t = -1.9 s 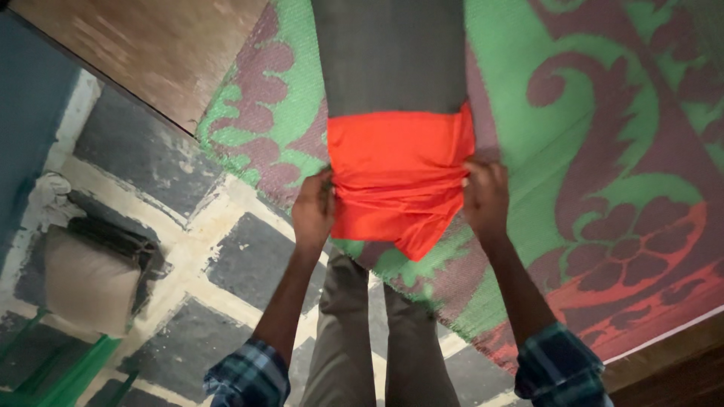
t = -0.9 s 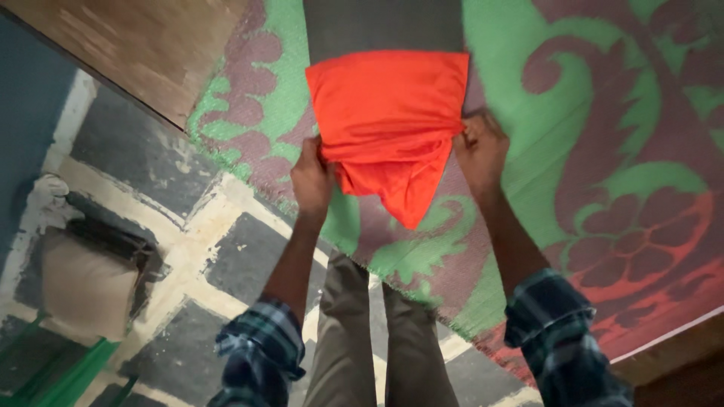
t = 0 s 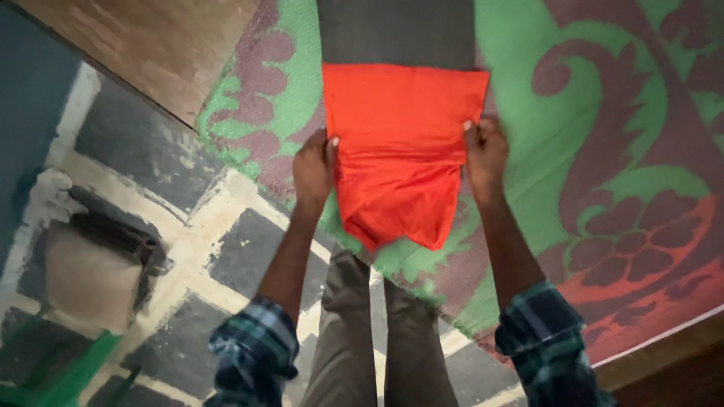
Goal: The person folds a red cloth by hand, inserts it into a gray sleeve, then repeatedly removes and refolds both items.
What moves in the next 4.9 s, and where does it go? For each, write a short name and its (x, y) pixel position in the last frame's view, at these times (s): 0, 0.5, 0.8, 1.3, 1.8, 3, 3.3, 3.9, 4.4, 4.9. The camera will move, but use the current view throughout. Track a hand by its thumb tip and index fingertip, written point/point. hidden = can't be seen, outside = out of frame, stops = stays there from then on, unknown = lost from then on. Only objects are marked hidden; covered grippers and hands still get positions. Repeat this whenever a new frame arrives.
red cloth pillow cover: (400, 153) (398, 209) (394, 228) (443, 334) outside hidden hidden hidden hidden hidden
left hand: (335, 135)/(329, 143) (343, 210)/(339, 217) (340, 232)/(335, 236) (312, 358)/(317, 341) outside unknown
right hand: (467, 129)/(471, 136) (456, 186)/(464, 194) (456, 215)/(461, 222) (569, 383)/(558, 383) outside unknown

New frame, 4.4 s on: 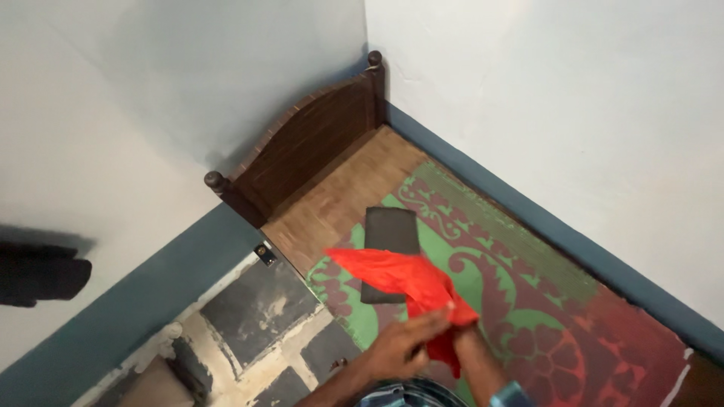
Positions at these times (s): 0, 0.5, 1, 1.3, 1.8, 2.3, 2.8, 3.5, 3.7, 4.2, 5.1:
red cloth pillow cover: (413, 287) (468, 277) (439, 312) (457, 323) (439, 263) (399, 284) (376, 276) (382, 264) (349, 282) (338, 299) (383, 311)
left hand: (420, 348)/(448, 317) (396, 301)/(389, 284) (379, 268)/(383, 259) (388, 268)/(390, 269) (443, 339)/(424, 288) (350, 265)/(353, 261) (319, 267)/(321, 273) (320, 271)/(336, 277) (356, 283)/(370, 287) (340, 315)/(345, 316) (354, 317)/(344, 315)
right hand: (412, 280)/(405, 267) (447, 267)/(441, 251) (402, 269)/(395, 255) (410, 269)/(402, 255) (422, 266)/(414, 252) (383, 292)/(369, 284) (423, 276)/(413, 261) (435, 269)/(442, 249) (358, 308)/(366, 274) (364, 298)/(356, 287) (413, 290)/(402, 283)

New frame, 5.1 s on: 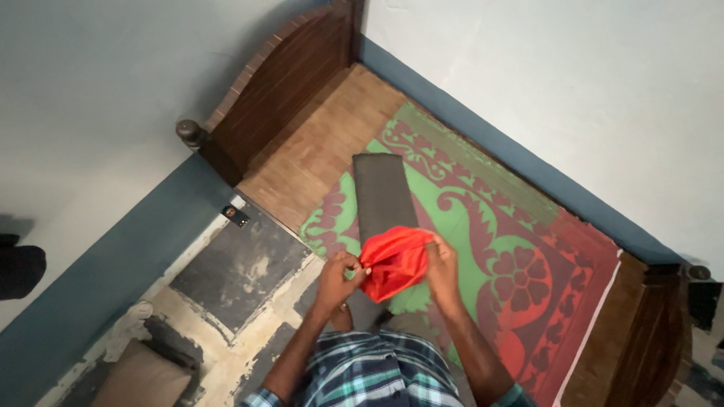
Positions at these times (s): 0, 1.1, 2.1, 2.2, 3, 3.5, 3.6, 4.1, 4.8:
red cloth pillow cover: (397, 262) (397, 257) (392, 248) (390, 231) (391, 248) (392, 229) (388, 220) (378, 232) (380, 258)
left hand: (366, 271)/(356, 271) (346, 250)/(346, 251) (350, 248)/(350, 242) (349, 229)/(348, 215) (346, 244)/(351, 236) (343, 237)/(342, 223) (340, 241)/(333, 222) (309, 238)/(310, 236) (352, 233)/(374, 236)
right hand: (427, 239)/(414, 233) (451, 250)/(440, 236) (425, 244)/(430, 216) (427, 226)/(433, 199) (444, 234)/(440, 220) (441, 228)/(438, 212) (442, 228)/(434, 212) (435, 222)/(429, 187) (423, 203)/(389, 224)

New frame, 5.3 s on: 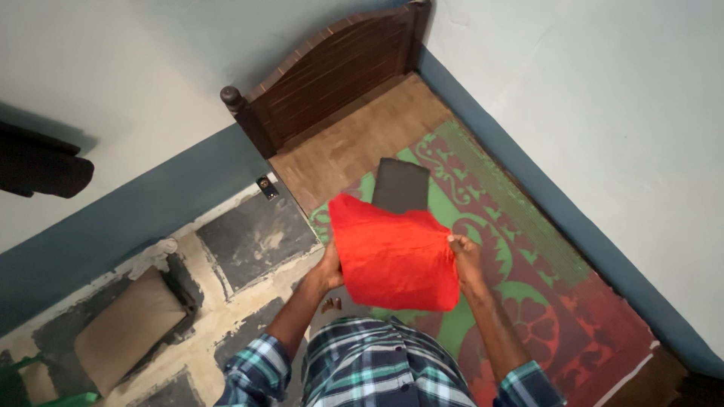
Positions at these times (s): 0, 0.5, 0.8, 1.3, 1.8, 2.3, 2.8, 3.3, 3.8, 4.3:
red cloth pillow cover: (395, 256) (414, 272) (411, 264) (414, 247) (411, 242) (412, 261) (402, 266) (408, 266) (390, 255) (414, 285)
left hand: (339, 226)/(372, 234) (365, 247)/(366, 247) (361, 236)/(349, 218) (360, 246)/(358, 217) (353, 231)/(350, 222) (366, 259)/(377, 245) (371, 270)/(377, 245) (371, 256)/(375, 250) (400, 260)/(390, 250) (403, 277)/(412, 273)
right hand: (449, 237)/(444, 240) (474, 251)/(474, 256) (466, 249)/(474, 233) (467, 249)/(473, 228) (470, 231)/(469, 227) (471, 224)/(468, 210) (455, 265)/(459, 245) (469, 275)/(479, 252) (404, 287)/(413, 263) (429, 290)/(426, 288)

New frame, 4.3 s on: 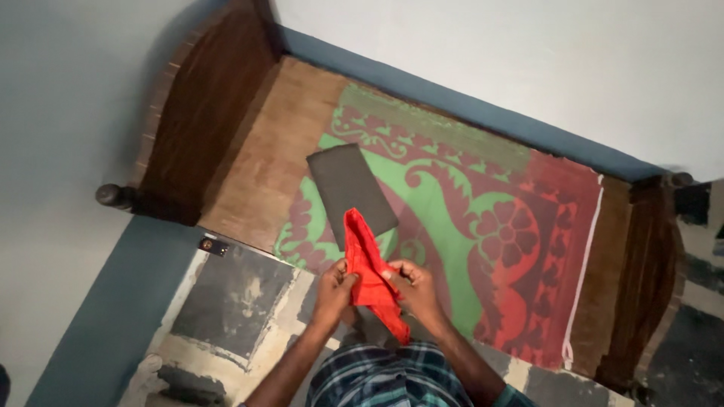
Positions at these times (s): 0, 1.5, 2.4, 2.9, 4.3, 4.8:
red cloth pillow cover: (371, 275) (383, 255) (375, 245) (381, 240) (364, 244) (370, 244)
left hand: (357, 274)/(364, 265) (386, 269)/(387, 243) (305, 257)/(309, 249) (341, 268)/(331, 222) (330, 253)/(326, 233) (335, 246)/(333, 227)
right hand: (387, 272)/(384, 270) (391, 261)/(389, 240) (435, 219)/(431, 212) (409, 233)/(403, 223) (395, 217)/(388, 209) (400, 224)/(391, 207)

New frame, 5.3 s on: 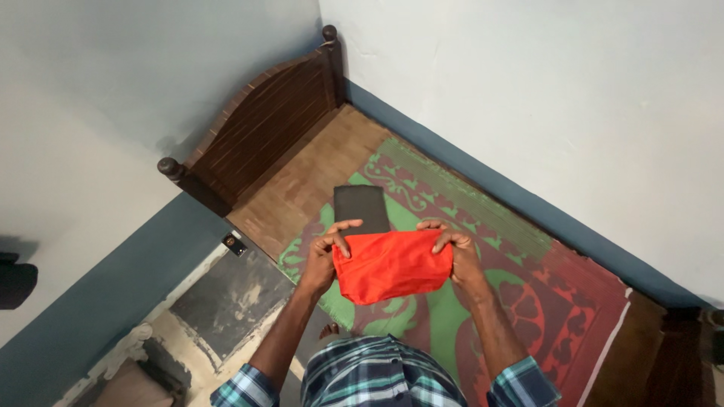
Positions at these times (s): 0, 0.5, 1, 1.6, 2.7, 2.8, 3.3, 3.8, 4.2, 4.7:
red cloth pillow cover: (391, 265) (389, 272) (398, 303) (395, 283) (369, 280) (367, 280) (346, 300) (265, 393) outside outside
left hand: (351, 253)/(346, 256) (320, 256)/(346, 235) (395, 299)/(395, 265) (381, 297)/(384, 260) (344, 278)/(344, 281) (341, 280)/(340, 285) (318, 294)/(312, 279) outside outside outside
right hand: (433, 242)/(435, 248) (431, 235)/(425, 212) (400, 266)/(382, 243) (412, 262)/(406, 253) (387, 274)/(378, 267) (388, 272)/(379, 262) (367, 287)/(357, 285) (282, 361)/(278, 361) outside outside

